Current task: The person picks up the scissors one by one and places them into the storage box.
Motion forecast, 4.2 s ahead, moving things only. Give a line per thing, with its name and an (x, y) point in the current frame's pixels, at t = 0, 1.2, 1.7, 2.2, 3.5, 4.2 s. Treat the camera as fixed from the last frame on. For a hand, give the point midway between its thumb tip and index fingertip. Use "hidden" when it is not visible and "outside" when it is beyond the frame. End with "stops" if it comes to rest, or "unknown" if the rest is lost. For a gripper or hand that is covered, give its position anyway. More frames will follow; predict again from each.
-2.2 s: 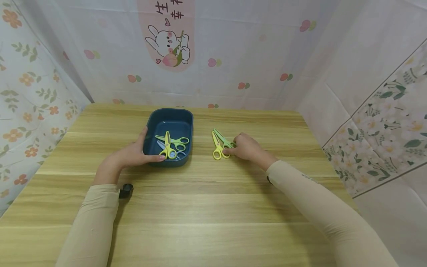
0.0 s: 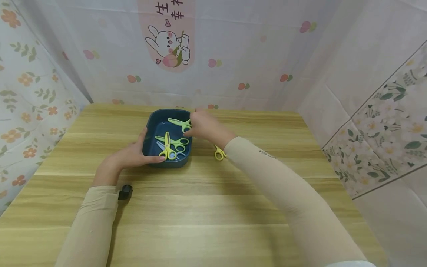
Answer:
light green scissors: (182, 124) (174, 132) stops
right hand: (192, 134) (185, 122) (187, 121) (201, 123) (221, 158) (222, 157)

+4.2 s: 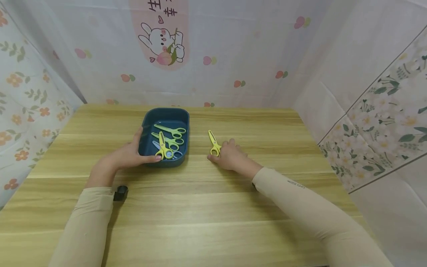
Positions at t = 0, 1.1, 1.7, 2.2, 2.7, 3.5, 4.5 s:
yellow scissors: (216, 145) (215, 145) (216, 145) (214, 132) (187, 118) (172, 132) (173, 131)
right hand: (219, 155) (220, 154) (222, 156) (221, 142) (194, 131) (176, 141) (180, 139)

